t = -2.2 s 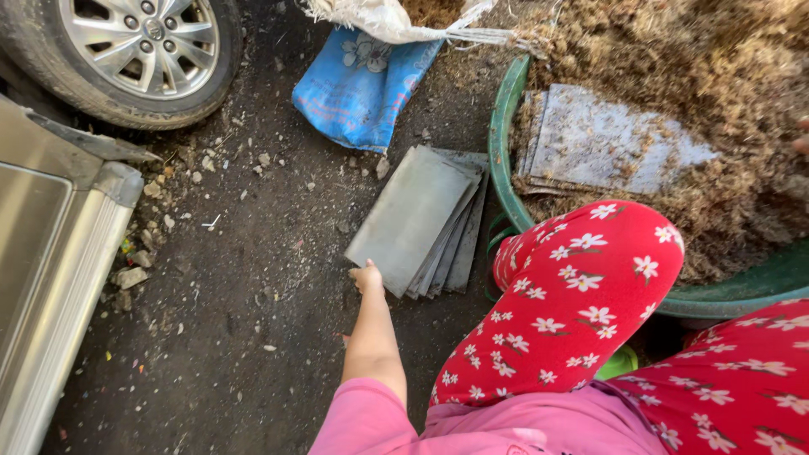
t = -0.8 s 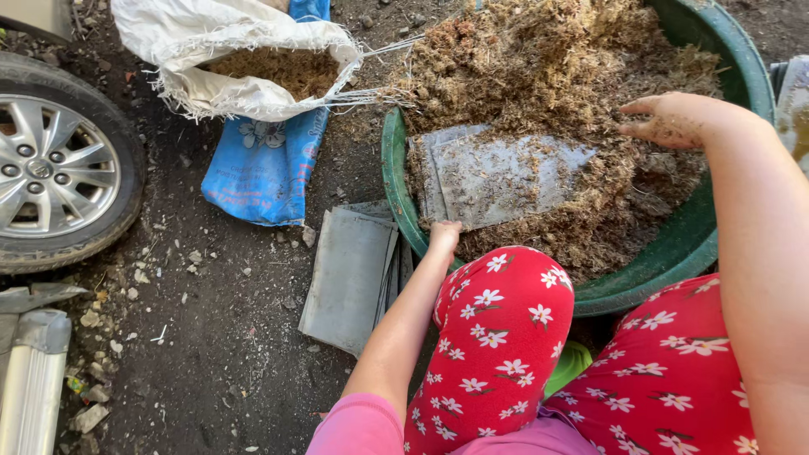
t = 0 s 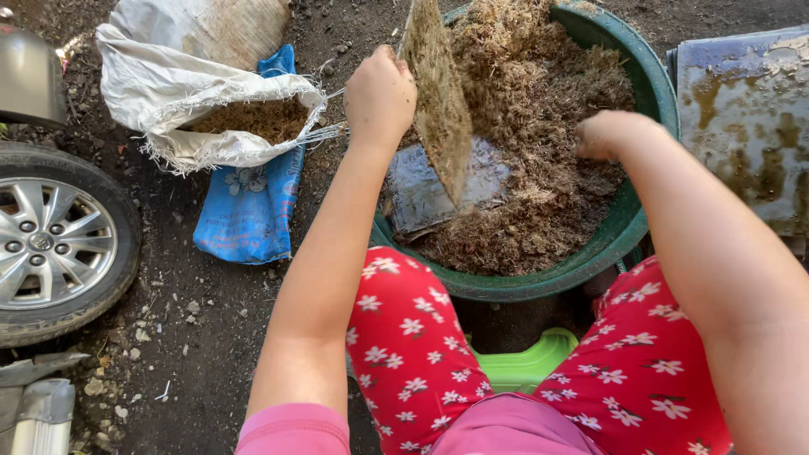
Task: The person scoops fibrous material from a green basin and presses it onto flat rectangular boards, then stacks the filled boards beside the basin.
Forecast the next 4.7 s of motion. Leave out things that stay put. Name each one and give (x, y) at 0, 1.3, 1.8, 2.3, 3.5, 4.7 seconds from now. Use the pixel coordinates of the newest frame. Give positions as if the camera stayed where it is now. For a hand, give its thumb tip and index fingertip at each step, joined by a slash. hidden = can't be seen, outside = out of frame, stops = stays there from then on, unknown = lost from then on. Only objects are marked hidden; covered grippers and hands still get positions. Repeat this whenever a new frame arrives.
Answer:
grey rectangular board: (436, 95) (394, 142) (419, 142) (451, 169) (444, 169) (447, 143)
clump of brown fibre: hidden (514, 145) (525, 146) (441, 159) (519, 147) (423, 90)
left hand: (401, 63)/(392, 66) (349, 157)/(338, 167) (379, 141)/(373, 143) (401, 174)/(389, 176) (397, 166)/(383, 157) (406, 127)/(392, 139)
right hand: (569, 160)/(573, 142) (502, 166)/(512, 133) (510, 147)/(519, 137) (438, 159)/(450, 159) (507, 154)/(514, 144) (412, 105)/(412, 83)

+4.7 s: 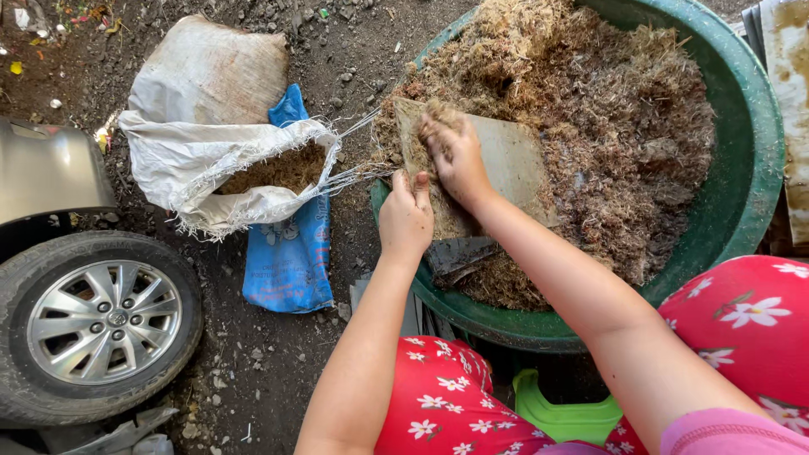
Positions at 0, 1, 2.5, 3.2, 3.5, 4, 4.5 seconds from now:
grey rectangular board: (474, 171) (471, 172) (469, 171) (484, 170) stops
clump of brown fibre: (436, 121) (451, 194) (431, 206) (493, 174) (431, 183) (426, 178) (421, 154)
left hand: (424, 172)/(412, 180) (406, 179)/(399, 185) (375, 167)/(388, 162) (379, 164)/(403, 158) (379, 164)/(417, 159) (433, 216)/(419, 173) (430, 230)/(416, 176)
right hand: (428, 140)/(423, 116) (445, 208)/(445, 202) (439, 230)/(433, 220) (473, 189)/(470, 187) (431, 200)/(428, 193) (426, 197)/(424, 188) (414, 165)/(413, 162)

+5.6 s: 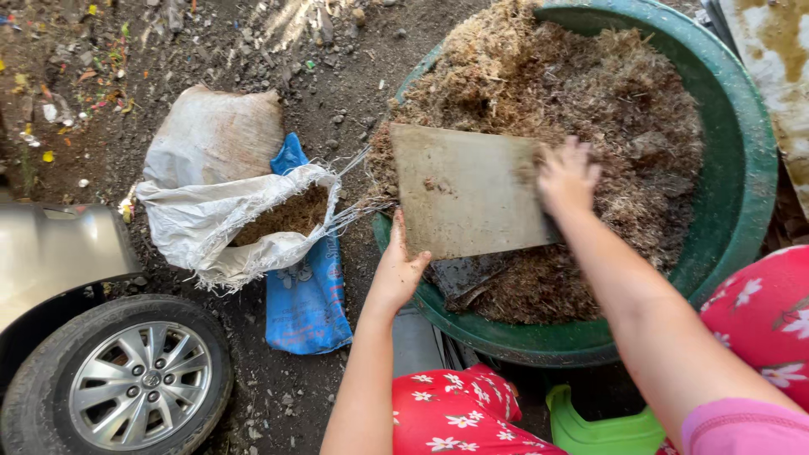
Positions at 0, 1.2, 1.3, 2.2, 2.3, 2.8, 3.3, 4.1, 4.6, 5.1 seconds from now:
grey rectangular board: (474, 191) (512, 183) (517, 173) (501, 183) (504, 187) (495, 186) (498, 190) (476, 173) (501, 175) (454, 198)
clump of brown fibre: (544, 167) (469, 97) (494, 35) (447, 148) (436, 168) (535, 196) (473, 168) hidden hidden hidden
left hand: (428, 255)/(398, 211) (473, 191)/(464, 165) (479, 201)/(471, 173) (412, 171)/(413, 170) (397, 172)/(425, 172) (420, 179)/(416, 173) (408, 189)/(420, 181) (406, 180)/(395, 163) (433, 200)/(456, 169) (386, 189)/(388, 165)
right hand: (541, 165)/(541, 141) (467, 125)/(468, 106) (479, 63)/(481, 52) (441, 177)/(445, 139) (435, 204)/(429, 165) (511, 204)/(524, 193) (445, 176)/(462, 148) (590, 211)/(598, 175) (591, 243)/(617, 190) (612, 240)/(612, 204)

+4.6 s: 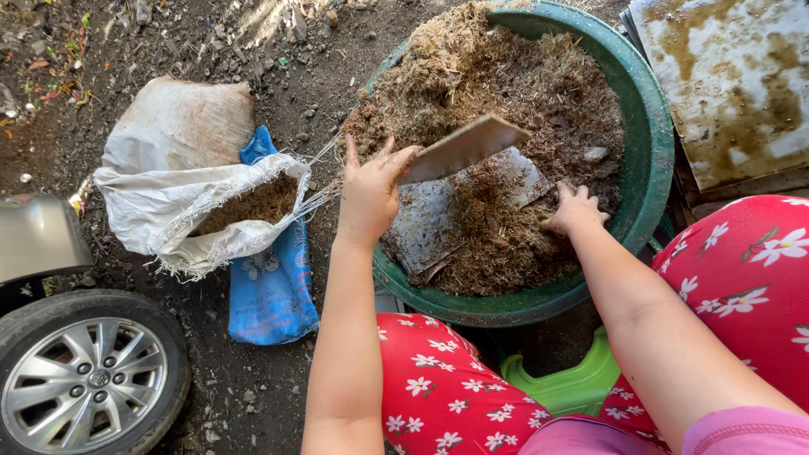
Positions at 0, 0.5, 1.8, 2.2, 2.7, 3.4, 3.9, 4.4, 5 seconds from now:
grey rectangular board: (455, 152) (416, 180) (409, 200) (424, 201) (418, 193) (426, 197) (434, 190) (434, 175) (456, 163)
clump of brown fibre: hidden hidden (483, 213) (386, 198) (501, 164) (411, 131) (442, 135) (472, 140) (399, 167)
left hand: (396, 174)/(416, 145) (354, 169)/(356, 147) (347, 191)/(347, 186) (351, 191)/(355, 184) (358, 183)/(352, 172) (364, 182)/(352, 165) (370, 180)/(360, 169) (366, 156)/(368, 148) (374, 151)/(379, 137)
right hand: (539, 230)/(561, 184) (557, 227)/(557, 195) (479, 191)/(489, 178) (392, 208)/(390, 183) (486, 153)/(510, 144) (405, 131)/(396, 129) (489, 145)/(487, 133) (468, 125)/(460, 120) (407, 169)/(396, 153)

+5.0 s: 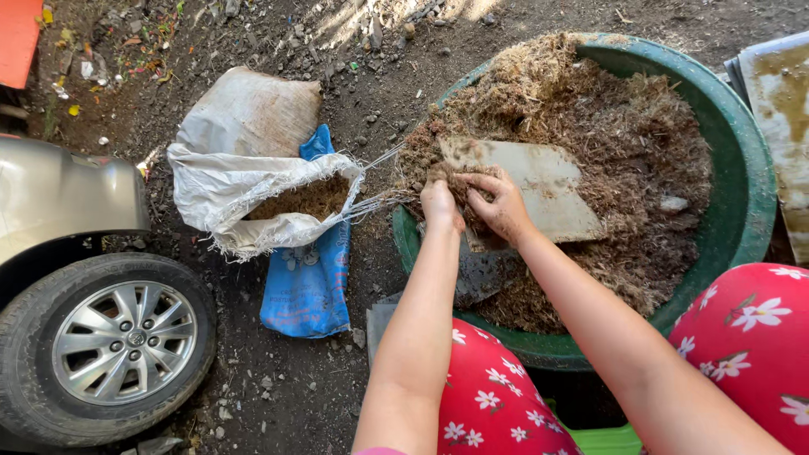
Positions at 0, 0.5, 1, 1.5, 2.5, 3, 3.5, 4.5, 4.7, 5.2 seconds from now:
grey rectangular board: (521, 192) (524, 180) (519, 184) (489, 212) (493, 259) (503, 242) (497, 236) (483, 228) (440, 199) (398, 204)
clump of brown fibre: (463, 187) (492, 189) (488, 188) (561, 210) hidden hidden hidden hidden hidden hidden
left hand: (439, 167)/(446, 154) (470, 157)/(486, 148) (461, 165)/(464, 164) (429, 212)/(423, 195) (441, 267)/(424, 265) (433, 245)/(427, 247) (430, 242)/(426, 242) (407, 239)/(412, 239) (383, 231)/(379, 226) (348, 246)/(344, 246)
right hand: (471, 191)/(462, 173) (488, 202)/(483, 185) (490, 201)/(489, 185) (520, 220)/(530, 207) (496, 203)/(496, 191) (589, 224)/(596, 195) (555, 253)/(559, 231) (597, 223)/(600, 200) (592, 223)/(582, 200) (571, 179)/(561, 153)

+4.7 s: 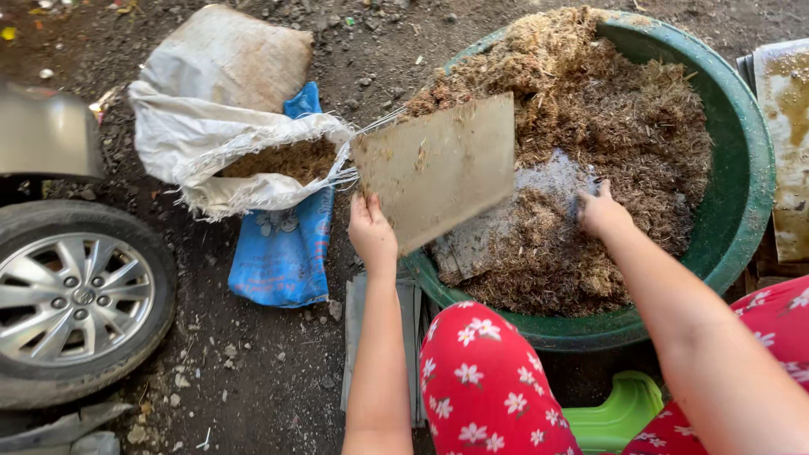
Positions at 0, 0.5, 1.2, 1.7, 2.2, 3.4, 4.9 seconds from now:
grey rectangular board: (436, 169) (395, 168) (363, 346) (376, 347) stops
grey rectangular board: (508, 219) (508, 219) (508, 219) (508, 219) (515, 209) (447, 158) (394, 172)
left hand: (374, 198)/(369, 192) (337, 209)/(332, 209) (342, 419)/(347, 411) (424, 262)/(426, 256) (462, 250)/(451, 257) (382, 145)/(367, 154) (352, 171)/(340, 172)
right hand: (582, 210)/(574, 186) (574, 160)/(566, 133) (582, 144)/(583, 113) (586, 156)/(579, 126) (597, 154)/(589, 129) (627, 174)/(627, 148) (556, 239)/(608, 217)

